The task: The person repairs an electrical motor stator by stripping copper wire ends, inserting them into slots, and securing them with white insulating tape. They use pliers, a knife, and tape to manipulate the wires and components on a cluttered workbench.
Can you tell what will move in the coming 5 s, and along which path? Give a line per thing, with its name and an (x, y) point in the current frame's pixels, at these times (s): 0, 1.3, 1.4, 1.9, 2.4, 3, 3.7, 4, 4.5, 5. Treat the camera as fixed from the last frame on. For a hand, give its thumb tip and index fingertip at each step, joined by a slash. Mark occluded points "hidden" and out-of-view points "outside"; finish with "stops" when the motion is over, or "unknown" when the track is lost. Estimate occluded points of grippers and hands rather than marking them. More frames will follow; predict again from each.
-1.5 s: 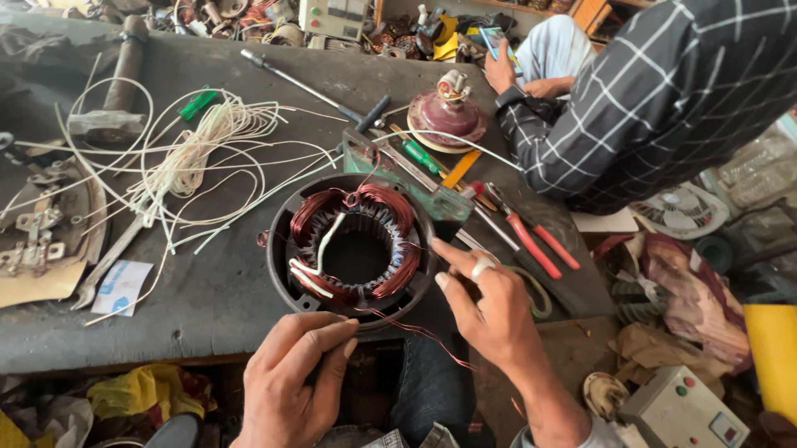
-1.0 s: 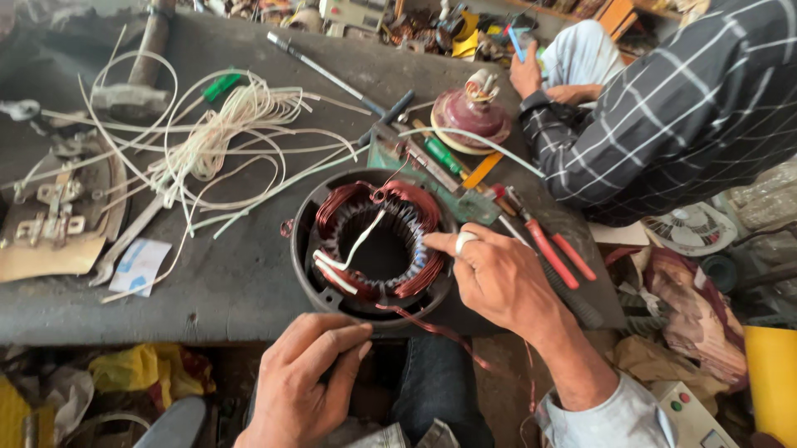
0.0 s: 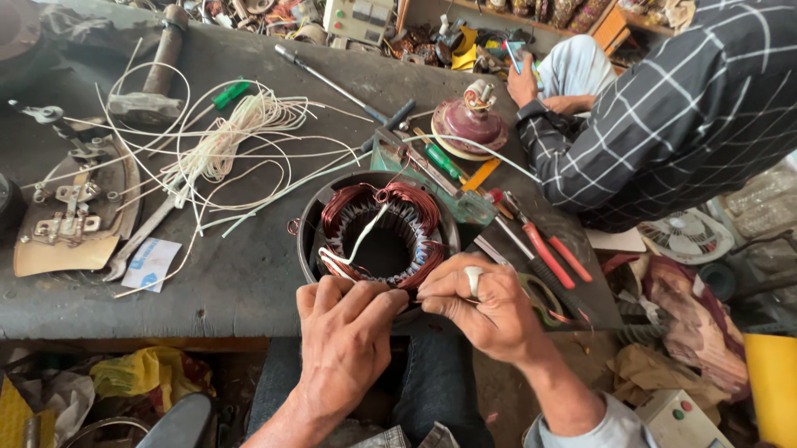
copper lead wires: (415, 299) (445, 283) (469, 271) (451, 274) (469, 266) (471, 256) (448, 293) (448, 286) (446, 295) (449, 274)
left hand: (391, 306)/(406, 293) (395, 307)/(410, 285) (402, 293)/(403, 282) (430, 275)/(446, 264) (436, 276)/(438, 232) (433, 279)/(437, 240) (429, 294)/(453, 240) (405, 303)/(454, 275) (431, 296)/(440, 283) (439, 281)/(432, 272)
right hand: (426, 301)/(427, 295) (471, 284)/(468, 264) (476, 284)/(482, 253) (425, 339)/(468, 286) (479, 299)/(498, 272) (494, 289)/(496, 271) (429, 338)/(455, 290) (427, 346)/(482, 275) (458, 331)/(479, 263) (459, 279)/(454, 262)

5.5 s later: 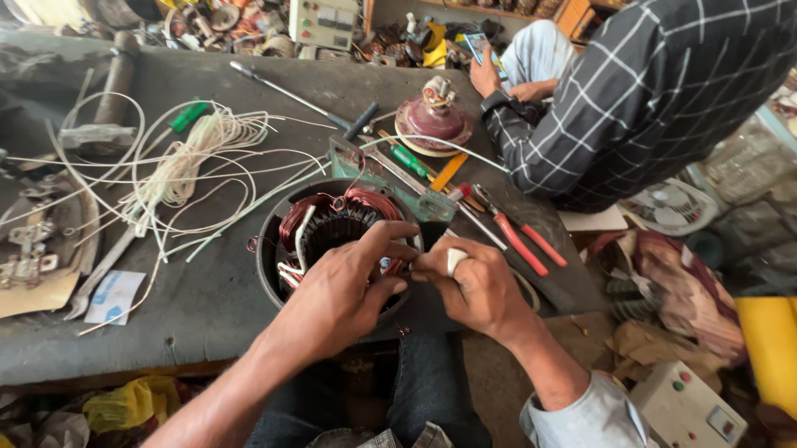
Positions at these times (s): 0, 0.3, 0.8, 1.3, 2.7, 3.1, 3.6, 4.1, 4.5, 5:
red-handled pliers: (512, 229) (512, 229) (504, 227) (558, 396) (436, 320) (429, 319) (423, 318) (424, 321) (427, 317) (529, 240)
left hand: (399, 282)/(412, 229) (396, 282)/(405, 256) (398, 280)/(399, 252) (403, 279)/(399, 247) (403, 281)/(403, 238) (398, 282)/(397, 240) (427, 240)/(413, 222) (422, 268)/(452, 265) (460, 252)/(470, 250) (453, 234)/(456, 221)
right hand: (425, 273)/(427, 270) (425, 277)/(427, 272) (506, 237)/(505, 218) (556, 408)/(537, 351) (428, 360)/(430, 327) (408, 351)/(411, 342) (400, 359)/(407, 345) (400, 360)/(409, 337) (415, 358)/(417, 330) (540, 257)/(570, 217)

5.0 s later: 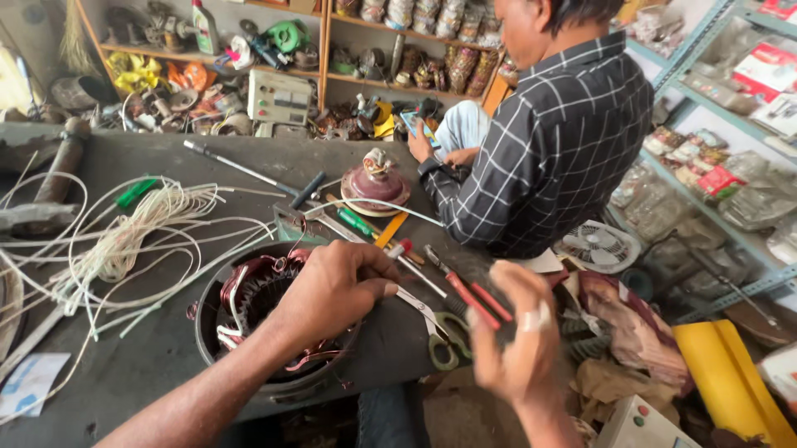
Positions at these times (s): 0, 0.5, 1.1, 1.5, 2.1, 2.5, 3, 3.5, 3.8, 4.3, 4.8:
left hand: (387, 289)/(391, 277) (365, 336)/(392, 316) (350, 352)/(378, 330) (353, 363)/(366, 341) (326, 369)/(341, 347) (229, 264)/(247, 232) (153, 206)/(126, 172) outside outside outside (307, 401)/(295, 383)
right hand: (463, 303)/(481, 265) (416, 326)/(412, 326) (407, 355)/(413, 336) (405, 365)/(410, 347) (387, 373)/(383, 360) (351, 283)/(351, 253) (460, 113)/(462, 122) (426, 132)/(431, 134) (404, 244)/(399, 237) (375, 256)/(364, 245) (363, 242)/(361, 238)

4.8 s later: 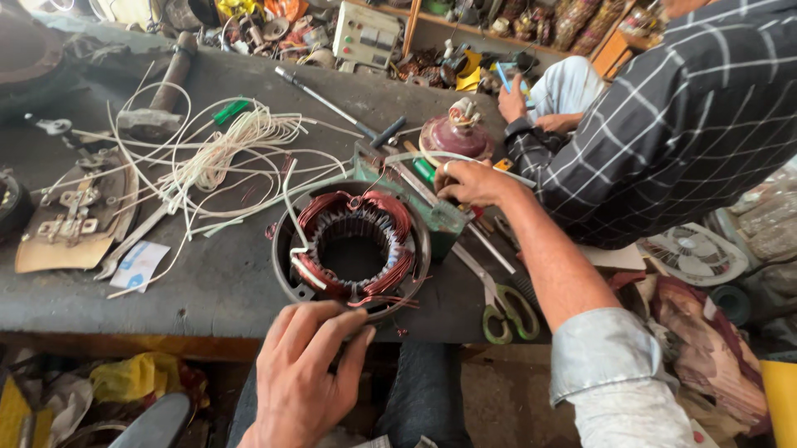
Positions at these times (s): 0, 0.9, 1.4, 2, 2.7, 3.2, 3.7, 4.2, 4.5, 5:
orange and black hacksaw blade: (501, 167) (542, 240) (527, 298) (441, 393) (453, 327) (463, 275) hidden hidden hidden (429, 348)
copper lead wires: (391, 300) hidden hidden hidden hidden (394, 319) (398, 327) (396, 328) (398, 329) (399, 320)
left hand: (369, 335)/(362, 316) (375, 318)/(381, 298) (435, 391)/(427, 336) (434, 401)/(438, 405) (378, 327)/(393, 309) (370, 337)/(390, 318) (369, 343)/(395, 318) (369, 338)/(393, 318) (369, 340)/(390, 321) (383, 330)/(383, 319)
right hand: (437, 196)/(435, 192) (522, 191)/(504, 177) (588, 302)/(584, 282) (474, 372)/(477, 339) (491, 343)/(481, 325) (427, 339)/(419, 327) (420, 333)/(420, 319) (419, 328)/(421, 312) (416, 367)/(431, 346) (425, 387)/(429, 346)

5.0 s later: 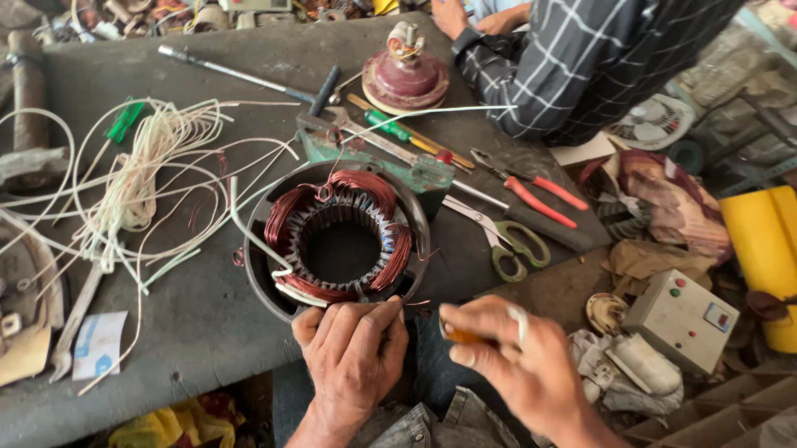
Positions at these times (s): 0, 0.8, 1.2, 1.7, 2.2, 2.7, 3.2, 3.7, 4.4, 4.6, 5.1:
orange and black hacksaw blade: (466, 333) (419, 307) (434, 321) (447, 314) (448, 319) (458, 320) (520, 260) (528, 256) (434, 322) (445, 318) (470, 309)
copper lead wires: (416, 305) (412, 291) (411, 290) (412, 293) (416, 300) (416, 309) (406, 312) (406, 315) (410, 315) (422, 320) (423, 321)
right hand: (458, 353)/(449, 312) (428, 327)/(416, 305) (437, 334)/(430, 285) (450, 332)/(441, 283) (433, 338)/(428, 284) (445, 331)/(430, 294) (437, 321)/(424, 306) (434, 323)/(420, 310) (420, 322)/(422, 296) (449, 310)/(449, 290) (436, 315)/(430, 308)

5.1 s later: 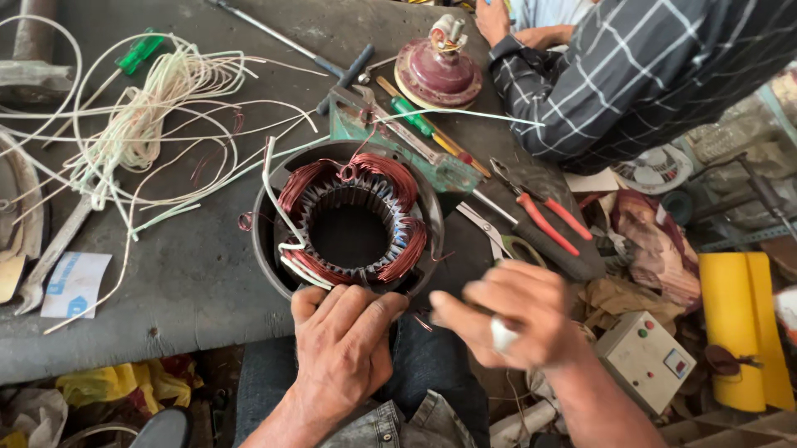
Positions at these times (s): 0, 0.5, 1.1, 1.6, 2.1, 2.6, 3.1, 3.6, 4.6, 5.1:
orange and black hacksaw blade: (466, 317) (487, 312) (478, 379) (479, 383) (448, 394) (431, 311) (429, 342) (541, 291) (536, 278) (535, 272)
copper lead wires: (421, 321) (422, 307) (423, 298) (419, 292) (414, 295) (409, 294) (412, 311) (418, 319) (404, 315) (407, 315)
left hand: (388, 315)/(404, 298) (398, 306)/(401, 297) (400, 300)/(397, 302) (397, 299)/(395, 296) (392, 300)/(390, 295) (395, 300)/(392, 299) (393, 308)/(400, 298) (390, 312)/(401, 298) stops
right hand: (436, 317)/(434, 310) (495, 324)/(486, 292) (505, 321)/(502, 282) (491, 305)/(486, 274) (446, 309)/(435, 288) (432, 324)/(427, 297) (429, 350)/(426, 323) (440, 346)/(435, 342) (414, 317)/(423, 298) (420, 317)/(418, 308)

